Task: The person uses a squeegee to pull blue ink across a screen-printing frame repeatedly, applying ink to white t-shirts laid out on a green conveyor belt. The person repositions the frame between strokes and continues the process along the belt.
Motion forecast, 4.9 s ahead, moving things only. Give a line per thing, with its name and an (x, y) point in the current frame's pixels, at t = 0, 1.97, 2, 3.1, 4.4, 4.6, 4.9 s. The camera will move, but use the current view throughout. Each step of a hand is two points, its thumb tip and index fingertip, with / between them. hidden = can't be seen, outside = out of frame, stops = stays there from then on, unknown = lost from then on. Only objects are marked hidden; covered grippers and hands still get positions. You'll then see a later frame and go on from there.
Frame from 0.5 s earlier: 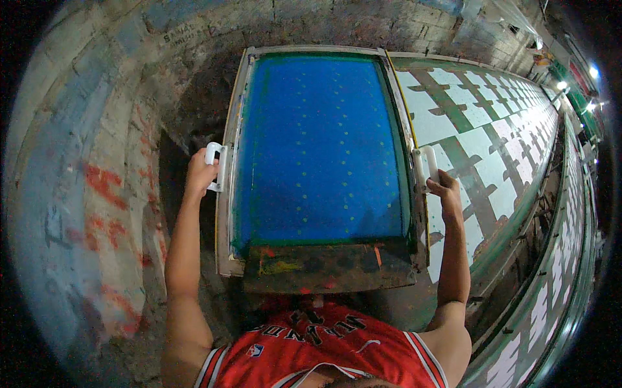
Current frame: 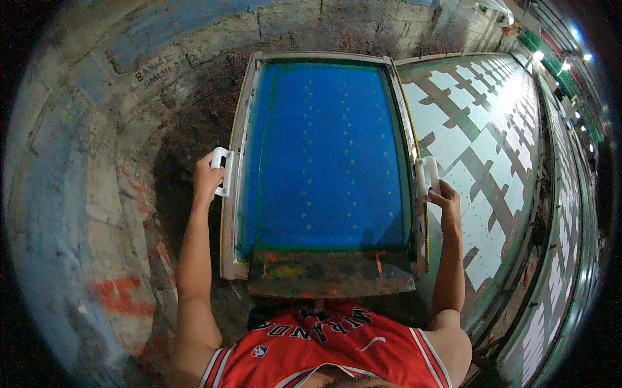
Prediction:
blue mesh screen-printing frame: (326, 158) (339, 74) (339, 73) (358, 77) (378, 93) (384, 85) (388, 75)
paint-stained wooden squeegee: (330, 274) (273, 114) (273, 112) (289, 90) (313, 113) (324, 103) (332, 87)
left hand: (223, 169)/(219, 153) (298, 47)/(304, 42) (300, 45)/(306, 40) (344, 52)/(352, 49) (350, 53)/(358, 48) (355, 49)/(361, 45) (361, 44)/(366, 42)
right hand: (431, 192)/(432, 181) (377, 138)/(391, 147) (374, 138)/(389, 148) (355, 120)/(371, 131) (392, 157)/(407, 167) (397, 140)/(410, 149) (401, 119)/(413, 130)

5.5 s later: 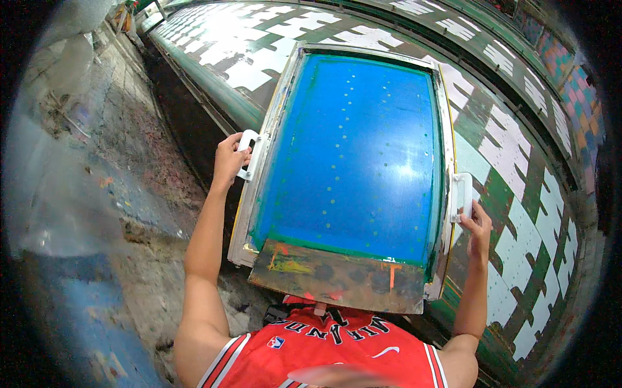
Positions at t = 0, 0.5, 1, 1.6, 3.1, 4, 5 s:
blue mesh screen-printing frame: (353, 157) (315, 115) (275, 81) (230, 58) (181, 39) (170, 34) (169, 30)
paint-stained wooden squeegee: (338, 277) (295, 218) (250, 156) (210, 110) (168, 64) (158, 53) (158, 46)
left hand: (248, 150)/(246, 134) (235, 115)/(235, 102) (218, 87)/(217, 79) (189, 72)/(191, 65) (159, 53)/(160, 50) (154, 46)/(154, 44) (156, 40)/(157, 38)
right hand: (464, 215)/(467, 199) (424, 170)/(431, 159) (360, 113)/(375, 111) (293, 59)/(308, 57) (211, 26)/(223, 24) (188, 23)/(196, 21) (183, 23)/(191, 21)

